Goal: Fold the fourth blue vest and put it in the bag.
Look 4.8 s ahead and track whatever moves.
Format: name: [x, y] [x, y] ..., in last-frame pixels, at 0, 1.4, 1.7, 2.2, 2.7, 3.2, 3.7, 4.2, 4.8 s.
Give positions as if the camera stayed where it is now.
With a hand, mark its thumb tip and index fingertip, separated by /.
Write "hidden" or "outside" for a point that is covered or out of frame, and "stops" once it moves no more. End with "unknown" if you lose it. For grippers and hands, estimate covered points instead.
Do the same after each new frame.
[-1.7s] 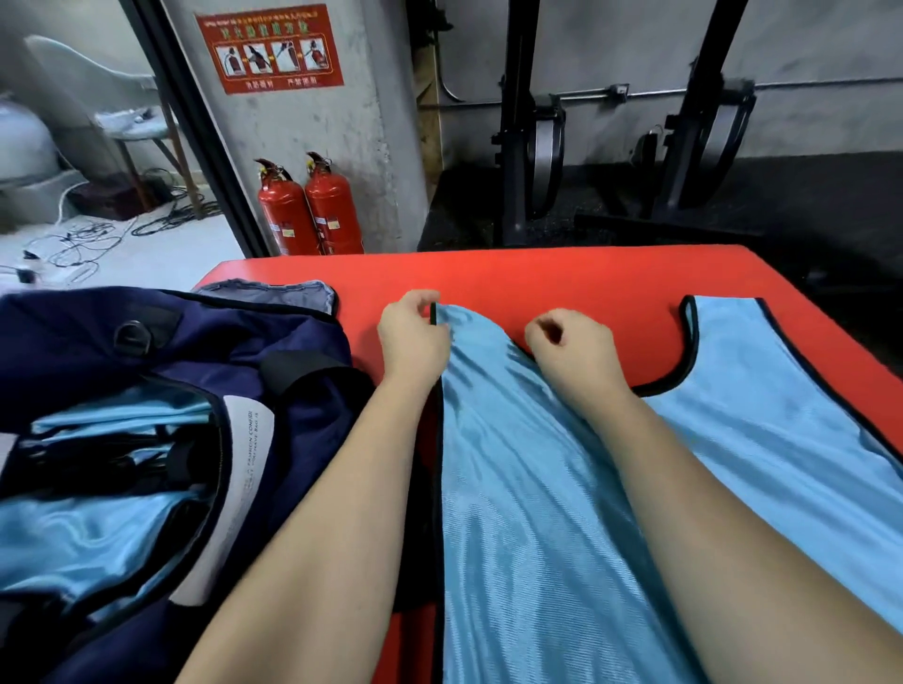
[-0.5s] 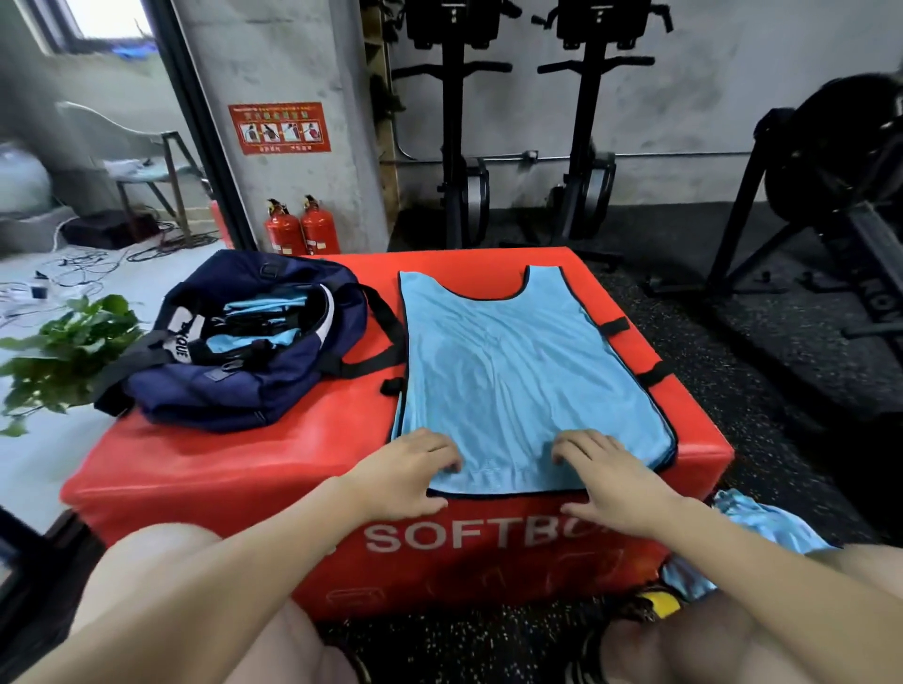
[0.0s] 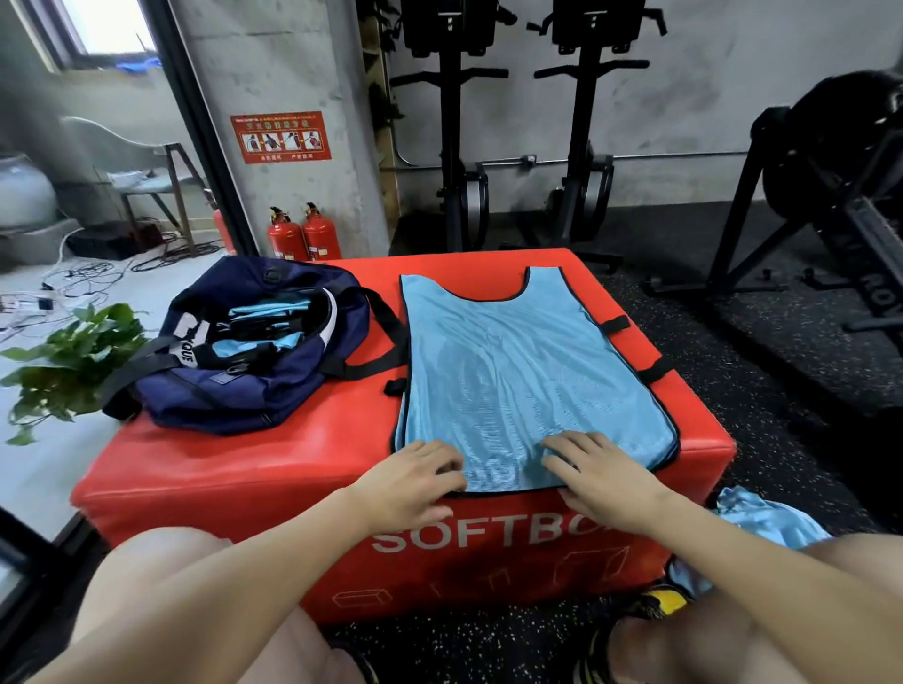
light blue vest with black trim: [522, 381] [526, 328] [543, 187] [522, 89] [510, 71] [499, 77] [544, 380] [547, 376] [529, 388]
left hand: [450, 511]/[457, 487] [421, 302]/[429, 304] outside outside outside outside [399, 396]/[399, 389] [433, 315]/[433, 317] [431, 315]/[421, 307]
right hand: [572, 496]/[552, 463] [665, 340]/[660, 331] [819, 25]/[790, 8] outside outside outside [714, 394]/[725, 380] [637, 317]/[655, 321] [455, 316]/[471, 320]

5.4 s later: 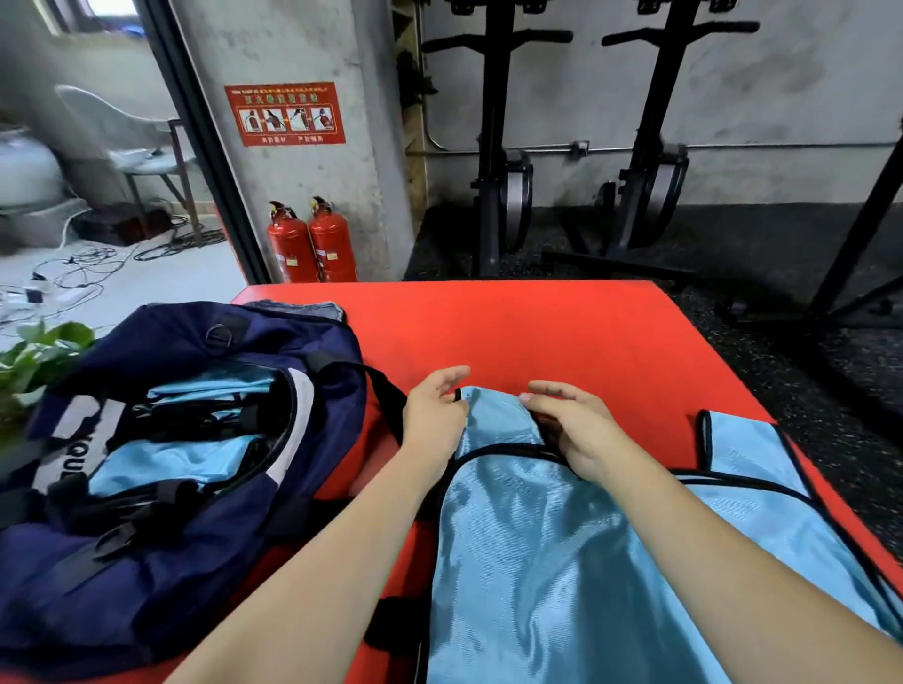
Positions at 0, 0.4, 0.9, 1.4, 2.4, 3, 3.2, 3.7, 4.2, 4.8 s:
light blue vest with black trim: [607, 564] [601, 569] [614, 579] [643, 607] [628, 554] [629, 542] [644, 549] [693, 571] [650, 538] [648, 530]
left hand: [461, 413]/[472, 373] [454, 416]/[463, 369] [450, 411]/[466, 382] [517, 491]/[511, 444] [485, 430]/[482, 398] [500, 430]/[500, 393] [550, 523]/[546, 474] [587, 559]/[549, 481] [551, 442]/[540, 409] [605, 436]/[577, 386]
right hand: [515, 403]/[521, 393] [518, 376]/[518, 372] [531, 385]/[524, 391] [689, 503]/[698, 481] [773, 466]/[788, 460] [759, 451]/[777, 429] [727, 525]/[729, 479] [810, 639]/[799, 553] [771, 560]/[768, 509] [751, 635]/[756, 547]

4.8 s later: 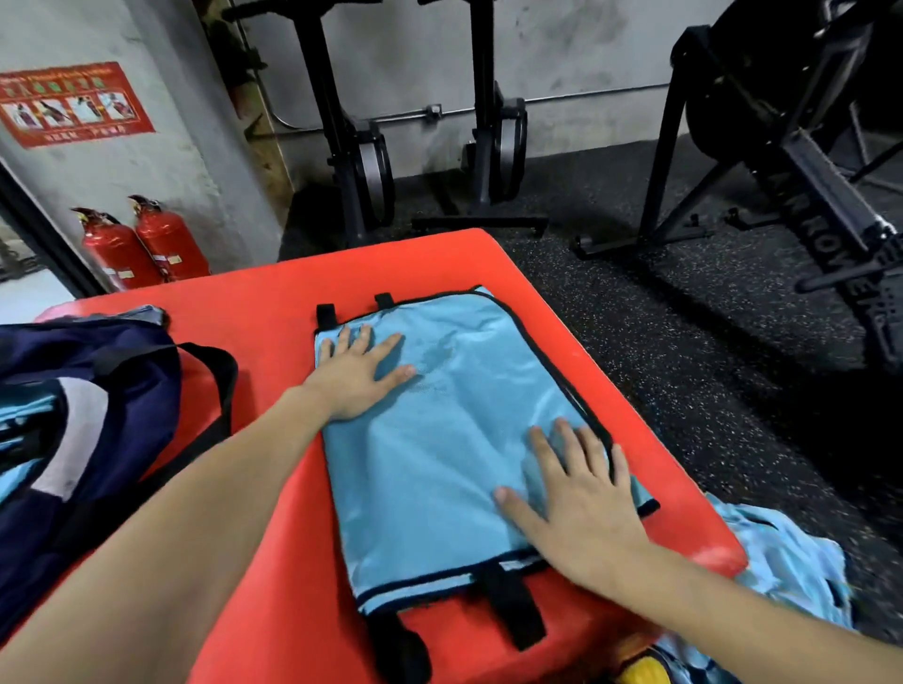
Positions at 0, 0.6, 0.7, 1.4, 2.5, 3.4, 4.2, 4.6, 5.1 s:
light blue vest with black trim: [451, 437] [441, 440] [442, 446] [446, 529] [459, 504] [440, 517] [445, 513] [454, 498] [468, 494]
left hand: [412, 367]/[396, 331] [420, 569]/[417, 515] [417, 616]/[410, 546] outside [325, 432]/[326, 422] [343, 431]/[303, 386] [376, 454]/[352, 406] [442, 526]/[417, 460] [415, 482]/[394, 426]
right hand: [504, 490]/[529, 424] [533, 537]/[538, 484] [544, 559]/[553, 503] [632, 637]/[604, 601] [544, 419]/[570, 434] [423, 436]/[414, 407] [401, 435]/[408, 411] [439, 427]/[426, 394] [476, 397]/[487, 397]

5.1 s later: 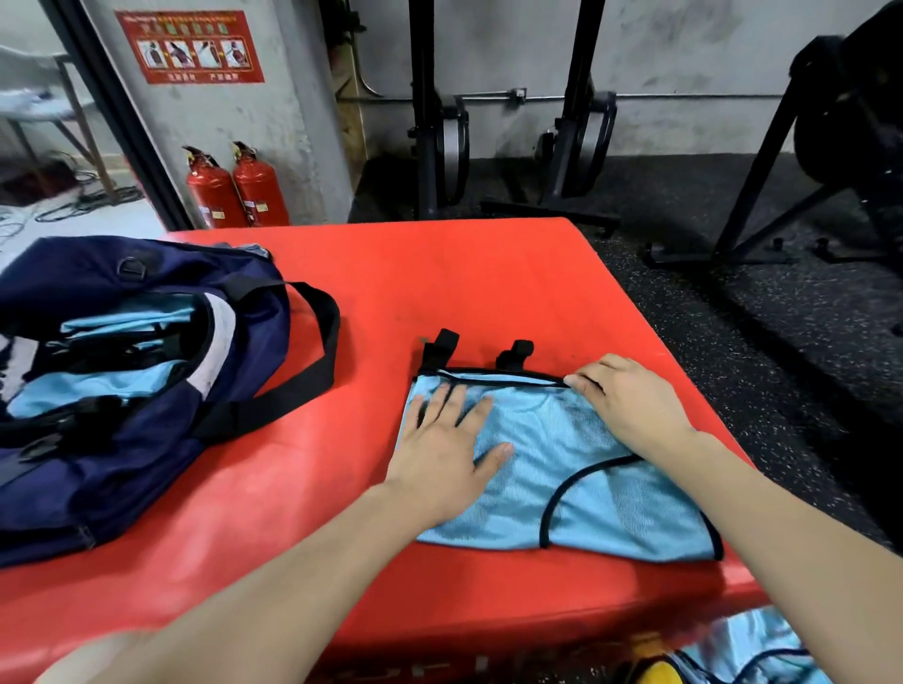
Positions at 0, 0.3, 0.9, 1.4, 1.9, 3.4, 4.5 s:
light blue vest with black trim: [550, 465] [552, 460] [515, 427] [512, 417] [503, 403] [533, 455] [503, 435]
left hand: [509, 444]/[488, 390] [513, 427]/[467, 381] [521, 359]/[525, 316] [509, 518]/[501, 475] [484, 498]/[483, 478] [452, 402]/[451, 401] [428, 433]/[422, 391]
right hand: [570, 377]/[574, 381] [568, 388]/[580, 379] [591, 468]/[614, 449] [563, 551]/[554, 500] [552, 492]/[574, 497] [608, 428]/[601, 420] [541, 382]/[558, 386]

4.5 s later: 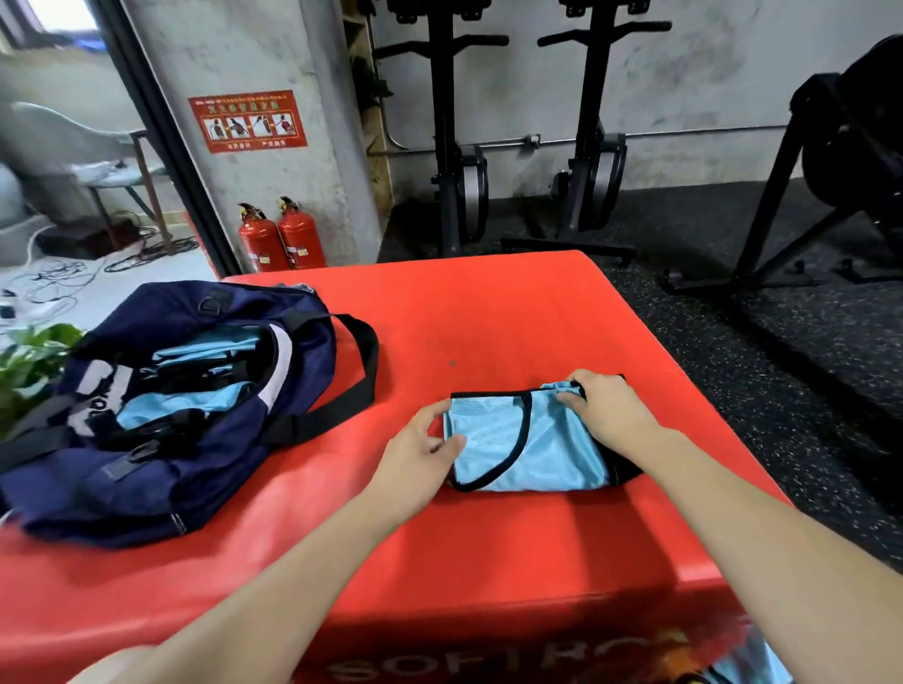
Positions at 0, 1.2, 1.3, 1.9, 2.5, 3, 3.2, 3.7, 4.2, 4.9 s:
light blue vest with black trim: [525, 441] [516, 436] [517, 442] [513, 440] [518, 458] [518, 473] [514, 470] [509, 457] [508, 459] [501, 472]
left hand: [459, 438]/[453, 402] [466, 441]/[472, 432] [473, 467]/[473, 456] [507, 547]/[507, 489] [501, 462]/[490, 466] [480, 437]/[475, 440] [473, 438]/[484, 424] [492, 444]/[505, 438] [516, 474]/[496, 435] [478, 463]/[494, 447]
right hand: [558, 394]/[575, 398] [556, 441]/[570, 417] [556, 438]/[564, 410] [517, 522]/[516, 515] [587, 495]/[588, 485] [547, 441]/[547, 437] [539, 443]/[548, 429] [548, 436]/[569, 410] [525, 473]/[549, 442] [536, 467]/[516, 446]

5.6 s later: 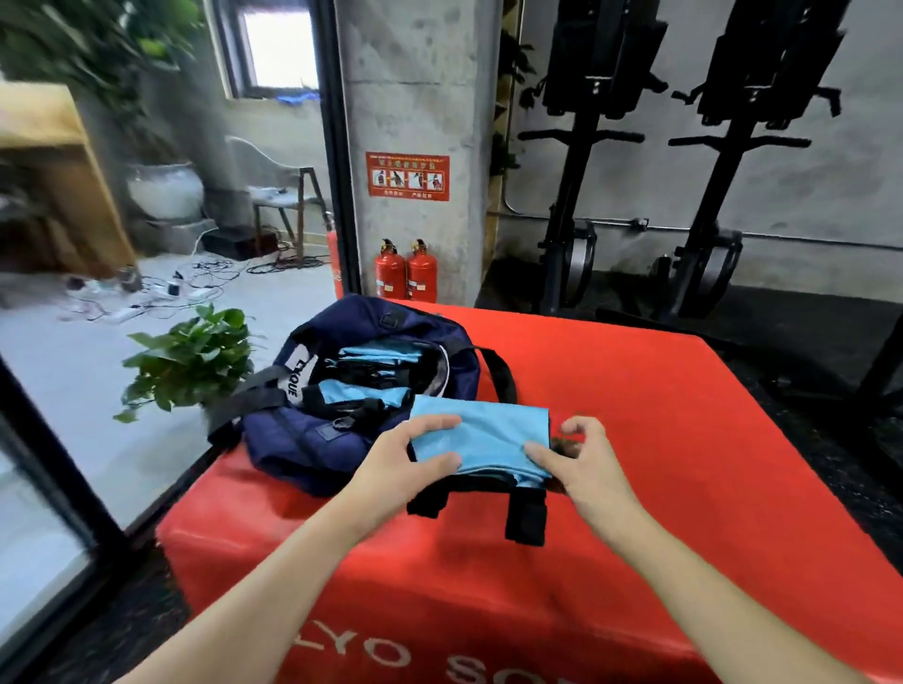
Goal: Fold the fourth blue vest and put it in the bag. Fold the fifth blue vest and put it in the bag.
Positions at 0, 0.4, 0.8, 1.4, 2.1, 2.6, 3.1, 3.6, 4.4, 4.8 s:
light blue vest with black trim: [480, 444] [359, 382] [352, 350] [351, 371] [405, 375] hidden hidden hidden hidden hidden
left hand: [461, 458]/[459, 422] [347, 397]/[343, 380] [342, 359]/[338, 351] [334, 387]/[331, 375] [678, 440]/[676, 429] outside outside outside outside outside
right hand: [527, 450]/[554, 435] [421, 397]/[410, 383] [373, 363]/[385, 353] [371, 397]/[383, 391] [689, 469]/[681, 466] outside outside outside outside outside

